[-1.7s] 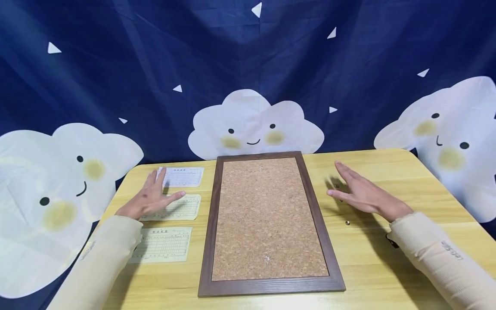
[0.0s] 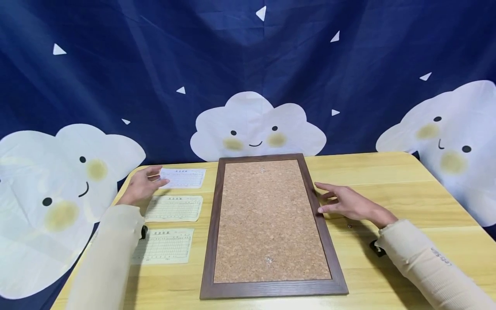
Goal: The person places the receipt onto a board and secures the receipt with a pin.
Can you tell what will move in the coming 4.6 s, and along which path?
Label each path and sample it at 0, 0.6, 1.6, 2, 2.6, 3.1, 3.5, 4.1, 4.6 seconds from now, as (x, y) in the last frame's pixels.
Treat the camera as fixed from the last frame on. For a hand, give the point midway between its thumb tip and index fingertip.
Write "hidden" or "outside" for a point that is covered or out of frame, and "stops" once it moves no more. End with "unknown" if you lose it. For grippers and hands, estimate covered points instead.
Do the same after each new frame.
white paper receipt: (182, 178) (182, 179) (181, 178) (181, 184) (179, 177) (179, 172) (179, 171) (184, 166) (186, 165)
left hand: (162, 174) (159, 177) (158, 183) (158, 185) (153, 176) (154, 173) (153, 173) (159, 169) (163, 168)

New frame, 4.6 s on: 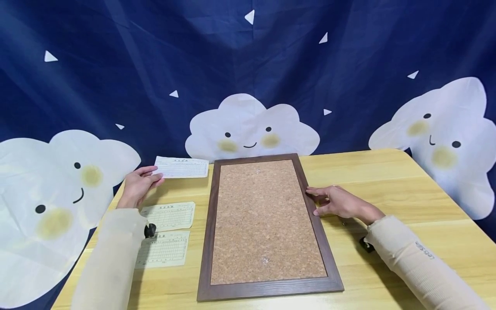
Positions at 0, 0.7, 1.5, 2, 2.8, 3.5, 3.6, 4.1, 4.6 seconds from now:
white paper receipt: (181, 168) (189, 166) (200, 167) (205, 167) (212, 165) (218, 166) (218, 166) (222, 165) (227, 164)
left hand: (158, 172) (166, 171) (176, 173) (181, 173) (188, 172) (194, 170) (194, 170) (198, 169) (203, 169)
right hand: (309, 202) (309, 202) (309, 202) (309, 202) (303, 187) (289, 179) (288, 180) (281, 177) (275, 172)

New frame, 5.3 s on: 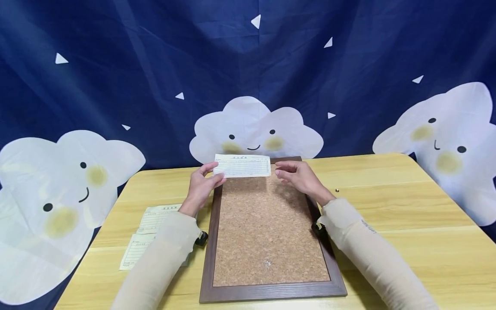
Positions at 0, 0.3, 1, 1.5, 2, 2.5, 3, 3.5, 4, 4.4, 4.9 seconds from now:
white paper receipt: (242, 166) (246, 166) (252, 166) (255, 163) (258, 159) (258, 157) (259, 159) (259, 164) (260, 170) (260, 172) (261, 174)
left hand: (219, 170) (223, 169) (229, 170) (230, 166) (233, 162) (234, 161) (236, 163) (237, 168) (238, 173) stops
right hand: (274, 169) (273, 168) (275, 167) (278, 162) (281, 160) (281, 157) (281, 159) (281, 163) (282, 169) (282, 171) (282, 174)

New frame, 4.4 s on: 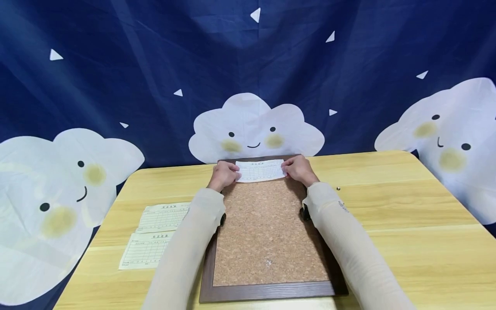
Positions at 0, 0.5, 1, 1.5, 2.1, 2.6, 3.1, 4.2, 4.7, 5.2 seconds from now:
right hand: (282, 169) (282, 172) (282, 174) (282, 174) (282, 175) (285, 175) (284, 176) (287, 171) (290, 170) (295, 171)

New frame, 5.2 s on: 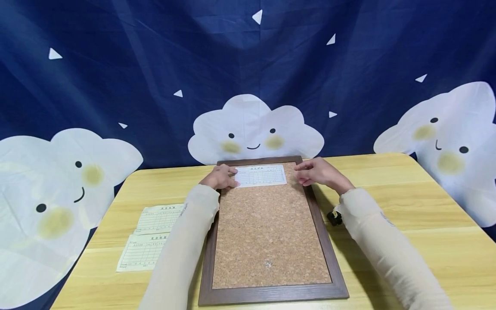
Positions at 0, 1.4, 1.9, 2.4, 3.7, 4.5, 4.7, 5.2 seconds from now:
right hand: (295, 173) (316, 178) (324, 180) (331, 183) (339, 188) (339, 192) stops

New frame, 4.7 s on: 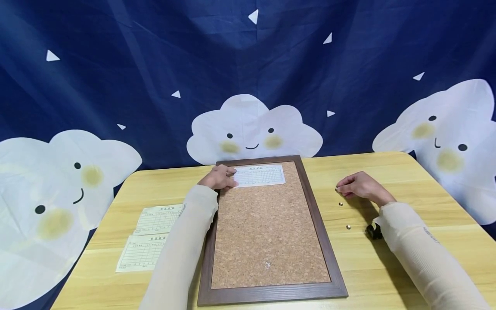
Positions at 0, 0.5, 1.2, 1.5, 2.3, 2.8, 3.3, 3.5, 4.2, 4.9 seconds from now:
small metal pin: (337, 189) (336, 189) (335, 189) (334, 188) (330, 178) (326, 174) (321, 171) (319, 171) (313, 169) (308, 168)
right hand: (337, 191) (336, 192) (335, 191) (334, 188) (330, 179) (326, 175) (321, 172) (319, 173) (314, 170) (307, 168)

